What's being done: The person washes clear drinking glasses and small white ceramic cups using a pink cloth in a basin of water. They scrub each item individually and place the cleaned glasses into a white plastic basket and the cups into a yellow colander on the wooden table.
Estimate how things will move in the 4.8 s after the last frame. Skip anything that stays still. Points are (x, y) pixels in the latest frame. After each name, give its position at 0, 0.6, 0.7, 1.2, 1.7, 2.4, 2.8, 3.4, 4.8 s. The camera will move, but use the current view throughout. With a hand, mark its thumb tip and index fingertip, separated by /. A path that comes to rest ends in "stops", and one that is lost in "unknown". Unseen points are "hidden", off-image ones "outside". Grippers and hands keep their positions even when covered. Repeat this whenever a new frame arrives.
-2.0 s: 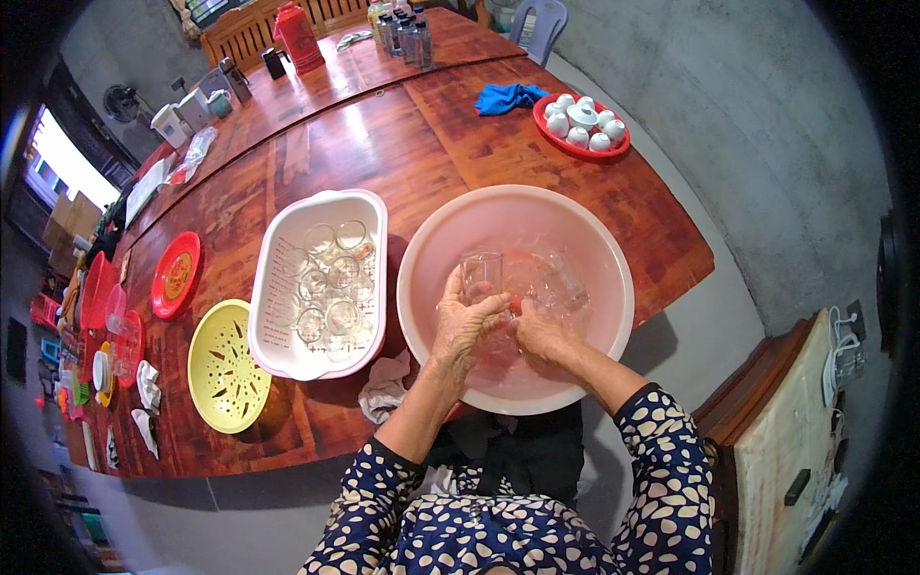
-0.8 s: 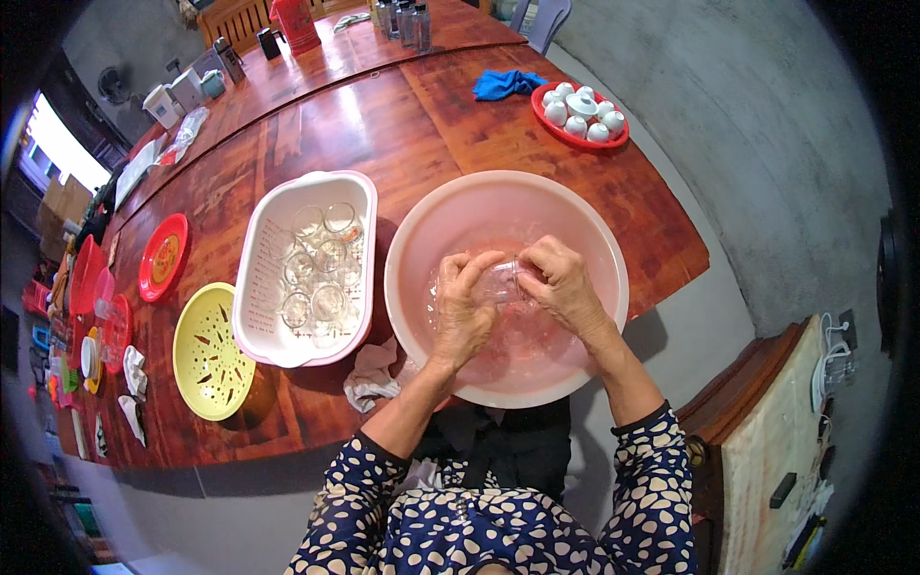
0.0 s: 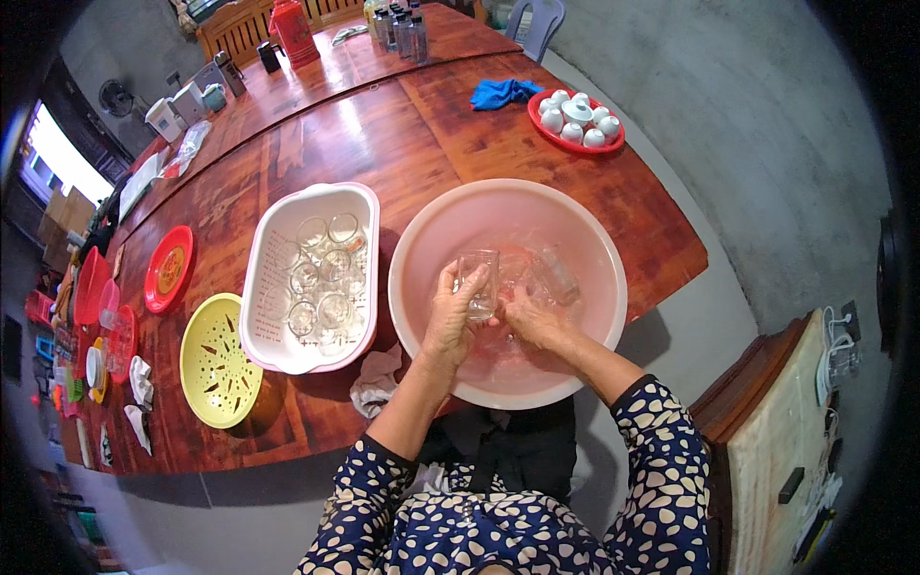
clear drinking glass: (477, 282) (482, 280) (479, 284) (463, 274) (460, 279) (472, 283) (468, 291) (471, 281) (461, 263)
pink cloth: (511, 258) (499, 243) (498, 261) (487, 297) (499, 296) (515, 295) (505, 322) (482, 243) (494, 325)
left hand: (483, 271)/(477, 263) (457, 260)/(488, 256) (450, 261)/(484, 258) (453, 254)/(469, 249) (438, 258)/(458, 258) (439, 265)/(471, 263) (441, 260)/(466, 264) (448, 256)/(474, 255) (496, 272)/(454, 236)
right hand: (516, 316)/(506, 303) (499, 265)/(500, 238) (500, 283)/(500, 255) (491, 308)/(496, 292) (509, 319)/(511, 318) (514, 293)/(519, 284) (512, 336)/(506, 324) (482, 258)/(476, 238) (502, 314)/(488, 320)

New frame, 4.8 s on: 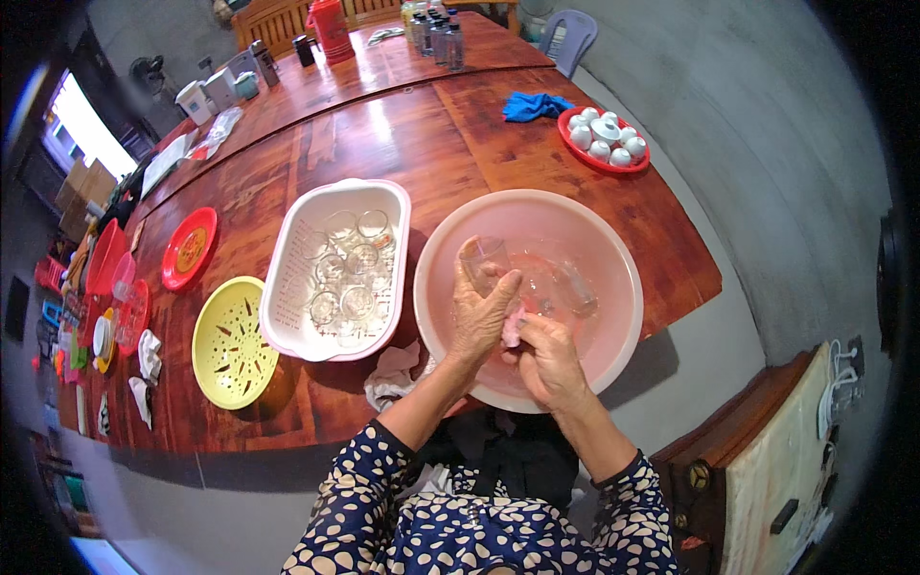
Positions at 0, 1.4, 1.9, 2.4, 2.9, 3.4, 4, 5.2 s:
clear drinking glass: (486, 266) (282, 265) (290, 279) stops
clear drinking glass: (576, 290) (576, 290) (576, 290) (576, 290) (576, 290) (554, 286) (487, 309) (489, 307)
pink cloth: (513, 329) (509, 345) (509, 345) (508, 346) (507, 347) (530, 346) (513, 361) (497, 288)
left hand: (519, 277)/(480, 240) (311, 268)/(285, 253) (316, 285)/(288, 272) (314, 286)/(259, 260) (504, 319)/(488, 300) (505, 315)/(494, 307) (479, 283)/(489, 287) (477, 284)/(489, 274)
right hand: (521, 319)/(508, 324) (518, 336)/(508, 342) (520, 342)/(508, 340) (524, 326)/(522, 314) (531, 340)/(522, 325) (539, 305)/(547, 259) (532, 356)/(519, 331) (506, 318)/(503, 281)

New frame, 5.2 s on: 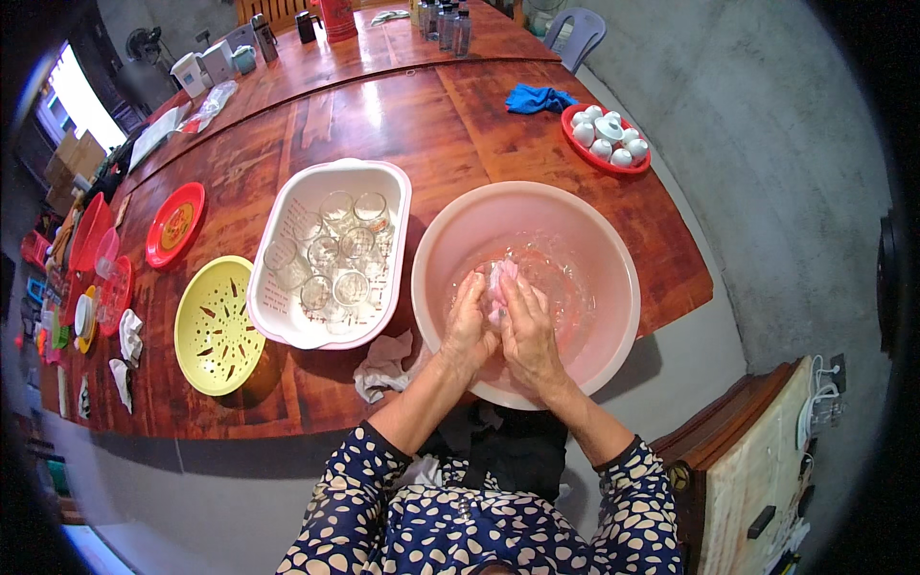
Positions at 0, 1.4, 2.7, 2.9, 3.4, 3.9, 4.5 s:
clear drinking glass: (490, 299) (499, 301) (502, 302) (496, 301) (511, 306) (527, 303) (533, 306)
pink cloth: (502, 280) (515, 267) (518, 267) (505, 280) (524, 266) (554, 284) (546, 286)
left hand: (478, 275)/(490, 265) (479, 265)/(501, 269) (475, 269)/(510, 273) (473, 269)/(502, 272) (495, 276)/(511, 274) (538, 332)/(523, 287) (532, 329)/(525, 287)
right hand: (508, 311)/(507, 273) (517, 284)/(512, 259) (521, 291)/(518, 261) (514, 302)/(508, 273) (529, 287)/(526, 260) (554, 287)/(551, 279) (544, 287)/(548, 276)

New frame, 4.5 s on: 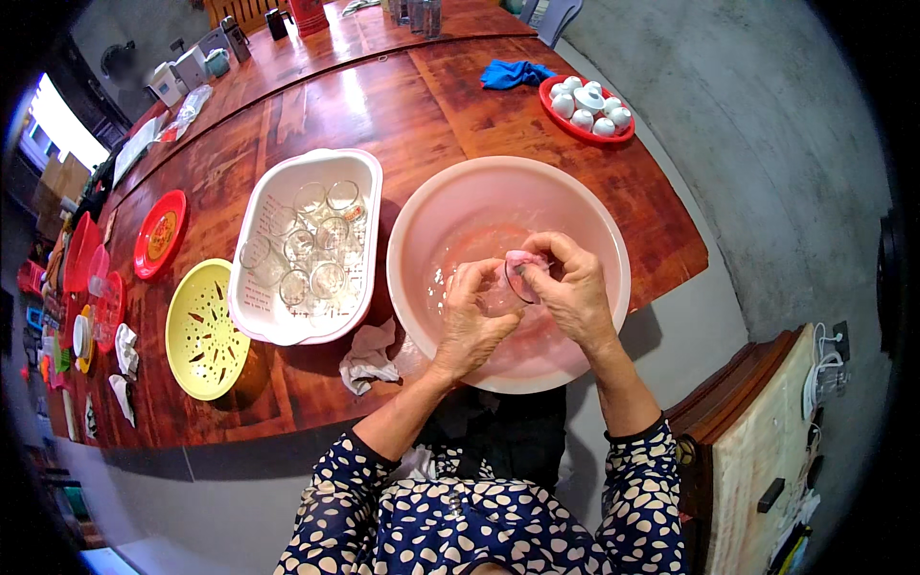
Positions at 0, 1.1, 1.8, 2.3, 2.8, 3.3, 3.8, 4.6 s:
clear drinking glass: (512, 285) (505, 297) (488, 283) (495, 288) (498, 295) (502, 293) (514, 298) (488, 289)
pink cloth: (522, 263) (520, 298) (529, 288) (503, 271) (506, 298) (514, 280) (539, 261) (484, 295)
left hand: (515, 309)/(503, 265) (509, 314)/(503, 272) (507, 304)/(479, 272) (511, 308)/(488, 270) (507, 312)/(495, 274) (510, 316)/(497, 276) (512, 318)/(501, 280) (506, 304)/(481, 268)
right hand: (521, 265)/(525, 253) (533, 283)/(527, 284) (533, 284)/(529, 268) (522, 266)/(514, 258) (535, 310)/(522, 294) (530, 284)/(524, 278) (544, 259)/(534, 262) (505, 308)/(491, 281)

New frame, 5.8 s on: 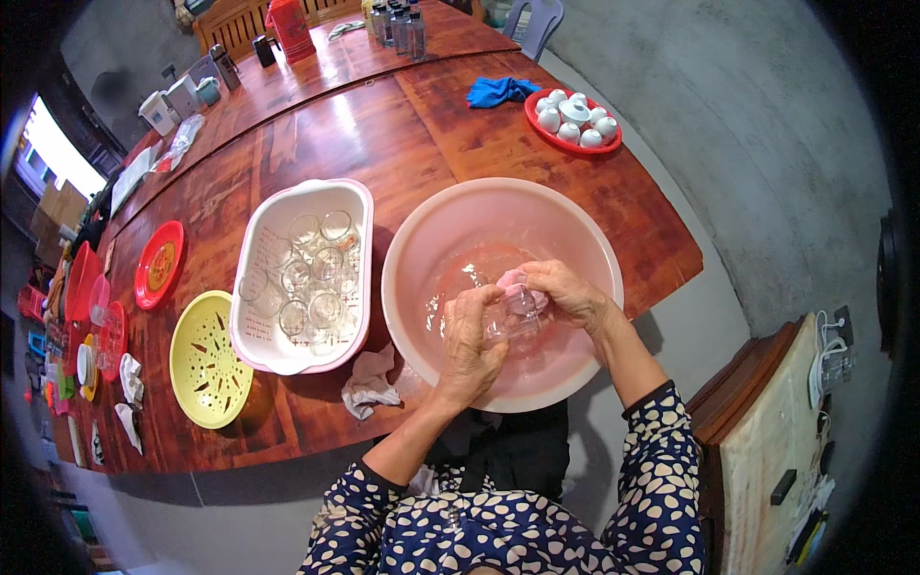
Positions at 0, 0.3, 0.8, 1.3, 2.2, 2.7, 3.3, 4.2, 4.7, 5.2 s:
clear drinking glass: (515, 309) (478, 296) (467, 288) (478, 305) (470, 299) (463, 286) (476, 297) (378, 261) (318, 238) (289, 209)
pink cloth: (517, 286) (507, 299) (458, 317) (483, 258) (465, 287) (453, 306) (488, 276) (499, 335) (504, 365) (503, 363)
left hand: (497, 336)/(492, 284) (491, 306)/(469, 277) (449, 285)/(476, 289) (456, 282)/(478, 282) (442, 280)/(477, 285) (440, 277)/(473, 283) (454, 272)/(463, 266) (503, 321)/(502, 289) (342, 246)/(304, 212) (306, 218)/(277, 193)
right hand: (518, 271)/(505, 285) (517, 292)/(512, 295) (472, 318)/(464, 302) (487, 267)/(482, 252) (537, 307)/(534, 303) (467, 325)/(458, 312) (493, 280)/(494, 284) (515, 363)/(509, 358) (505, 363)/(512, 359) (505, 365)/(507, 359)

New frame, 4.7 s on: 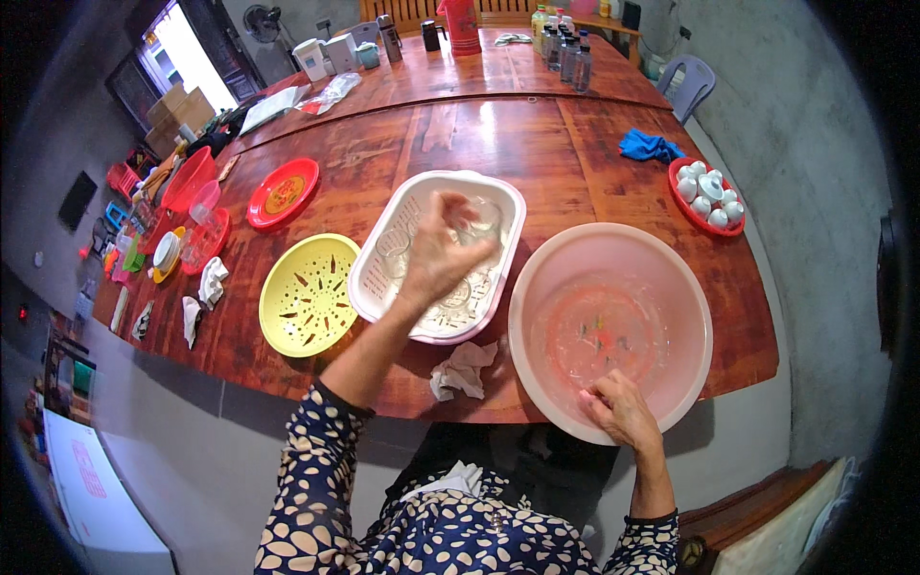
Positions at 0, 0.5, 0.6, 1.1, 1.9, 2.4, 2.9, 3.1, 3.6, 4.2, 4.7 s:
clear drinking glass: (395, 253) (395, 253) (395, 253) (395, 253) (397, 258) (398, 227) (382, 194) hidden hidden hidden hidden
clear drinking glass: (474, 226) (441, 190) (443, 192) (446, 203) (448, 210) (443, 182) (421, 152) hidden hidden hidden hidden
white plastic basket with pink base: (437, 257) (437, 257) (437, 257) (437, 257) (437, 260) (434, 229) (414, 190) (408, 185) (400, 171) stops
left hand: (495, 241)/(468, 198) (456, 203)/(434, 172) (458, 205)/(436, 175) (462, 215)/(440, 185) (418, 321)/(431, 317) (420, 286)/(426, 276) (408, 237)/(411, 228) (395, 229)/(400, 223) (364, 211)/(379, 222) (447, 370)/(450, 345) (466, 355)/(469, 340)
right hand: (588, 397)/(594, 396) (589, 398)/(592, 394) (588, 398)/(591, 395) (589, 396)/(593, 393) (589, 396)/(596, 393) (591, 399)/(598, 398) (589, 394)/(594, 393) (585, 393)/(588, 392) (716, 279)/(712, 278) (710, 228)/(704, 235) (708, 239)/(707, 241)

